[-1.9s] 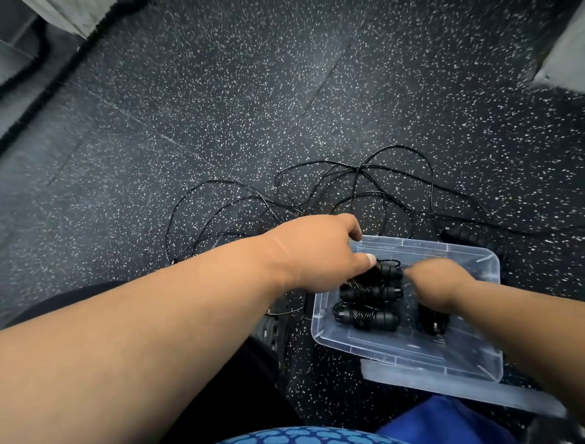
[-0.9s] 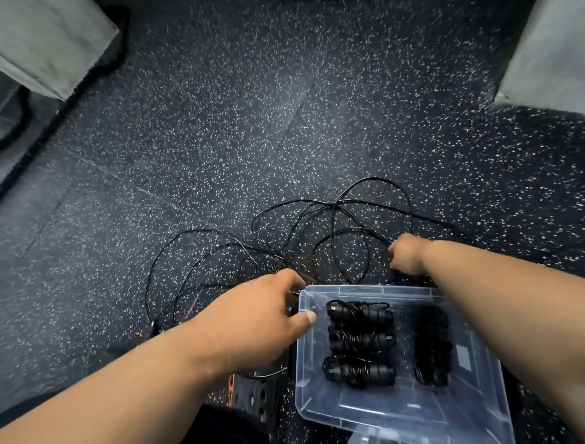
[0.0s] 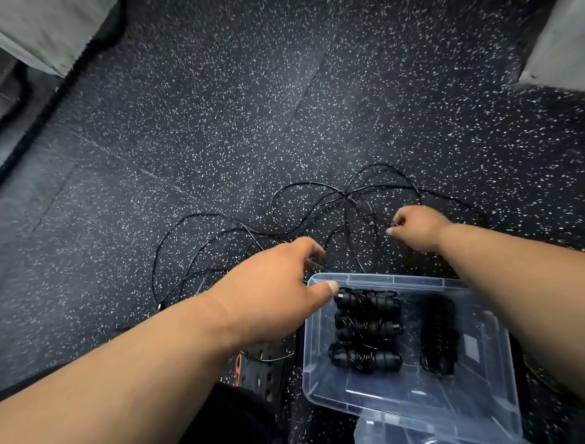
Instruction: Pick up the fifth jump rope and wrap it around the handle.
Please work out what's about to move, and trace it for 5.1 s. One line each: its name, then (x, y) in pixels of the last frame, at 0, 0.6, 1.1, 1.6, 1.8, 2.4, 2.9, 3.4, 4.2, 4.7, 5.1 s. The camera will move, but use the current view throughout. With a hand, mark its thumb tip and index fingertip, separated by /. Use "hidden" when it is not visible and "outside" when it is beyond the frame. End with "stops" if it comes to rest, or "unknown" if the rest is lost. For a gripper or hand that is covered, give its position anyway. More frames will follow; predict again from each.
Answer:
black jump rope with foam handles: (384, 206) (315, 194) hidden hidden outside hidden hidden hidden outside hidden outside
left hand: (339, 279)/(326, 250) (332, 285)/(287, 207) outside/(518, 405) unknown
right hand: (387, 229)/(396, 228) (328, 162)/(336, 188) unknown

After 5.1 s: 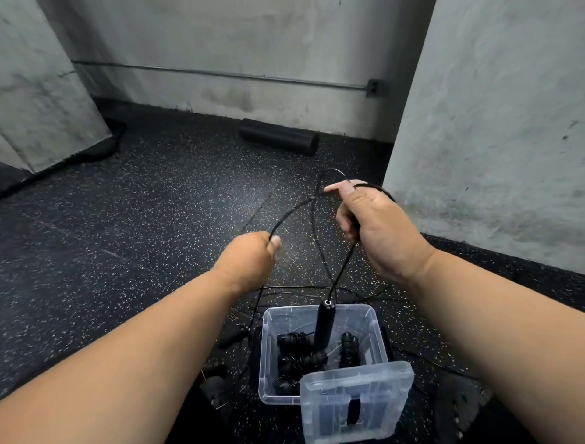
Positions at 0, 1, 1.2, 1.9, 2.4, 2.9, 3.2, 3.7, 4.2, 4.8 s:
black jump rope with foam handles: (329, 247) (312, 271) (313, 270) (314, 285) (313, 288) (299, 290) (297, 293) (297, 291) (309, 300) (322, 274)
left hand: (275, 236)/(277, 251) (279, 198)/(298, 211) (287, 216)/(290, 235) (326, 286)/(321, 309) (294, 222)/(311, 242) (272, 211)/(296, 231) (266, 210)/(291, 231) (261, 209)/(294, 224) (266, 214)/(287, 234) (315, 252)/(295, 226)
right hand: (342, 181)/(325, 203) (312, 249)/(304, 260) (316, 227)/(319, 236) (347, 180)/(328, 186) (312, 270)/(304, 283) (300, 281)/(289, 297) (299, 272)/(278, 301) (302, 274)/(272, 300) (306, 272)/(277, 307) (320, 296)/(339, 281)

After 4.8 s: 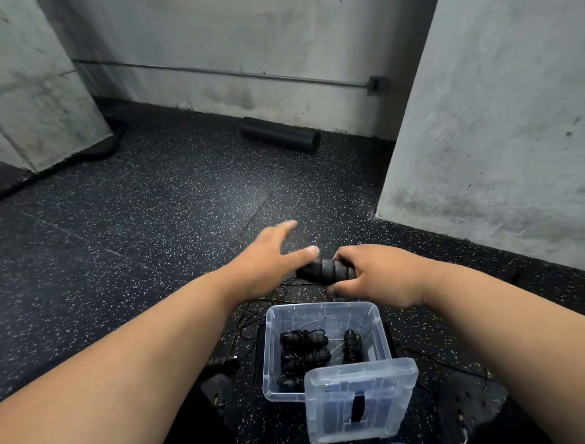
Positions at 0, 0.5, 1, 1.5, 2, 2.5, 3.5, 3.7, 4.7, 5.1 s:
black jump rope with foam handles: (326, 271) (318, 224) (292, 205) (307, 263) (356, 312) (353, 307) (313, 234) (301, 247) (333, 252) (291, 229)
left hand: (320, 249)/(299, 223) (327, 259)/(318, 241) (307, 236)/(300, 227) (316, 306)/(296, 271) (347, 362)/(339, 305) (344, 346)/(338, 303) (328, 267)/(307, 235) (300, 279)/(290, 247) (342, 293)/(331, 220) (311, 248)/(290, 221)
right hand: (325, 293)/(343, 278) (328, 261)/(352, 197) (321, 271)/(347, 279) (326, 267)/(345, 265) (332, 283)/(344, 268) (324, 276)/(337, 259) (322, 266)/(318, 282) (316, 279)/(331, 285) (343, 265)/(345, 278) (310, 278)/(322, 280)

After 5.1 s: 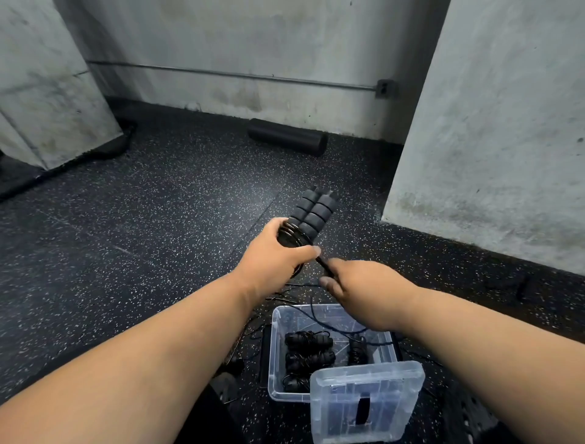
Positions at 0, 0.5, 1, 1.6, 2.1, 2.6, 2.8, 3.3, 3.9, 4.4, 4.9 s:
black jump rope with foam handles: (302, 230) (315, 237) (361, 312) (327, 251) (320, 267) (314, 256) (308, 252) (316, 268) (362, 298) (318, 250) (357, 303)
left hand: (321, 249)/(300, 222) (337, 261)/(309, 238) (345, 350)/(345, 293) (342, 281)/(327, 220) (317, 288)/(313, 250) (316, 281)/(303, 250) (316, 277)/(297, 246) (317, 294)/(301, 266) (359, 326)/(363, 271) (324, 276)/(319, 234) (343, 329)/(359, 276)
right hand: (319, 278)/(331, 281) (343, 264)/(361, 265) (349, 293)/(376, 276) (341, 270)/(343, 283) (339, 290)/(362, 290) (344, 280)/(357, 277) (344, 278)/(363, 276) (330, 288)/(350, 289) (356, 256)/(377, 273) (337, 282)/(346, 294) (355, 280)/(379, 276)

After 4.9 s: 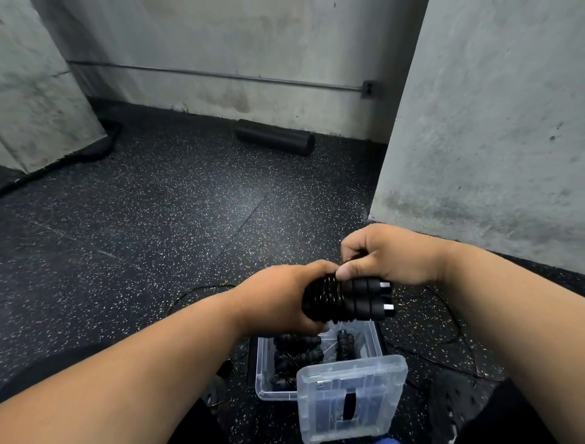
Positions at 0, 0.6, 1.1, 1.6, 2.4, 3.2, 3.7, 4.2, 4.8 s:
black jump rope with foam handles: (336, 298) (300, 254) (329, 293) (311, 241) (310, 238) (309, 234) (315, 240) (323, 245) (338, 271)
left hand: (324, 324)/(339, 272) (301, 282)/(294, 231) (319, 323)/(341, 265) (324, 267)/(312, 213) (326, 254)/(310, 223) (324, 246)/(314, 223) (331, 249)/(325, 236) (334, 264)/(322, 239) (341, 293)/(344, 266)
right hand: (334, 275)/(357, 271) (318, 288)/(329, 295) (337, 260)/(355, 266) (334, 244)/(336, 266) (325, 273)/(338, 273) (326, 255)/(323, 236) (338, 251)/(336, 237) (339, 278)/(354, 280) (362, 266)/(368, 270)

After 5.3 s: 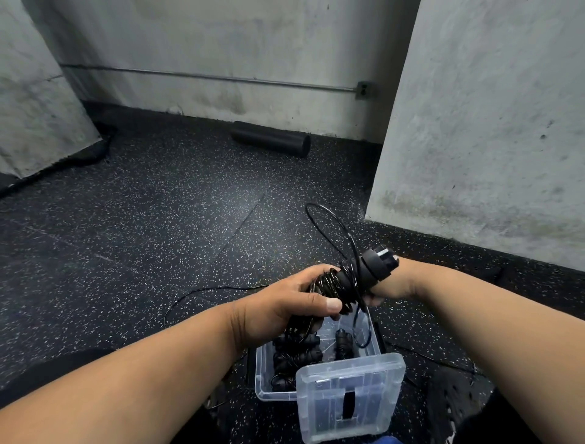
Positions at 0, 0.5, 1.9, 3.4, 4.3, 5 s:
black jump rope with foam handles: (340, 287) (299, 233) (322, 253) (340, 311) (296, 249) (328, 329)
left hand: (337, 306)/(352, 280) (304, 252)/(308, 223) (329, 271)/(328, 260) (338, 348)/(349, 284) (311, 266)/(296, 221) (321, 371)/(337, 307)
right hand: (358, 283)/(359, 296) (359, 305)/(376, 325) (346, 205)/(318, 222) (334, 276)/(358, 275) (324, 266)/(332, 281) (331, 303)/(354, 289)

